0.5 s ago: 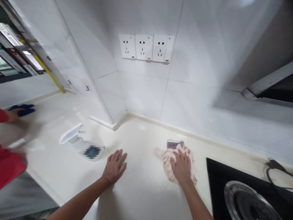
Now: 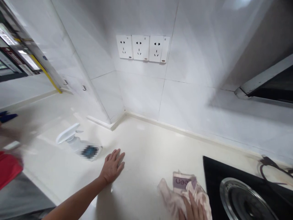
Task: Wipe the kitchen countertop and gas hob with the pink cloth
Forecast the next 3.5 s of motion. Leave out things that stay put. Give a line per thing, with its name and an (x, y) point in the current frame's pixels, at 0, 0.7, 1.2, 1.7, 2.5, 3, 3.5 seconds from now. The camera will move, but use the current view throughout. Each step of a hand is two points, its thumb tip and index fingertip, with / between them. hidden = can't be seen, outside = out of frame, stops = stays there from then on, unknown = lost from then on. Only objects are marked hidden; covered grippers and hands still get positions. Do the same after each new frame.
pink cloth: (185, 196) (186, 173) (151, 163) (154, 188) (179, 176) (188, 186) (198, 197)
right hand: (180, 205)/(182, 193) (177, 172)/(180, 164) (144, 168)/(147, 159) (149, 199)/(146, 190) (173, 173)/(174, 169) unknown

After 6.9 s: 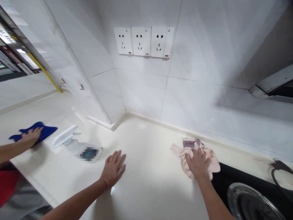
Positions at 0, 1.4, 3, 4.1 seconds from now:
pink cloth: (196, 158) hidden (196, 177) (152, 184)

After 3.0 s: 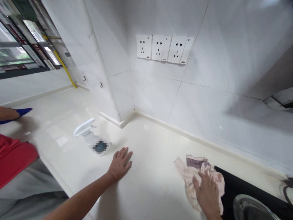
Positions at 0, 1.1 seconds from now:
pink cloth: (201, 182) (157, 183)
right hand: (194, 179)/(199, 173) (171, 178)/(173, 173)

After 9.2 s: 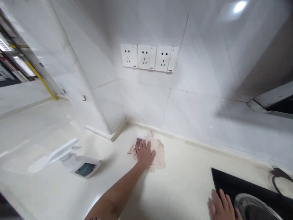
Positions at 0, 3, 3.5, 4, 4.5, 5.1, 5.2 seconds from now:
pink cloth: (149, 152) (120, 210) (107, 211) (156, 214) (203, 216) (176, 159) (168, 154)
left hand: (153, 151)/(149, 142) (82, 190)/(78, 182) (82, 191)/(77, 183) (80, 188)/(76, 181) (81, 184)/(76, 179) (81, 188)/(76, 181) (81, 189)/(76, 182)
right hand: (211, 201)/(213, 191) (142, 219)/(139, 205) outside/(98, 217) unknown

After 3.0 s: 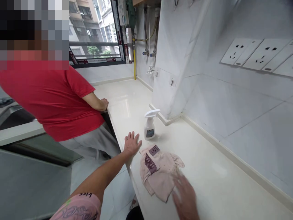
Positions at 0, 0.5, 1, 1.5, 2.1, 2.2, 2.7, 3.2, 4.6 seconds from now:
pink cloth: (159, 172) (153, 165) (188, 201) outside (226, 178) (216, 167) (157, 156) (174, 188) (201, 218)
right hand: (176, 193)/(175, 182) (143, 176)/(147, 163) unknown

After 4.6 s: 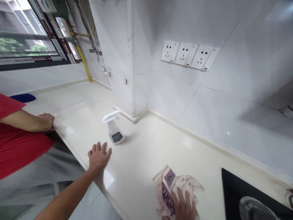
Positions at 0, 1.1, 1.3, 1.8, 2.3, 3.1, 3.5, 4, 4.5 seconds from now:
pink cloth: (176, 191) (163, 172) (165, 171) (143, 170) (153, 166) (172, 187) (135, 176) (157, 139) (134, 155)
right hand: (163, 213)/(171, 193) (175, 169)/(174, 166) (180, 173)/(180, 168) (135, 184)/(136, 166) (148, 170)/(150, 160) (162, 191)/(167, 177) (127, 188)/(129, 168) (150, 140)/(155, 133) (125, 162)/(131, 150)

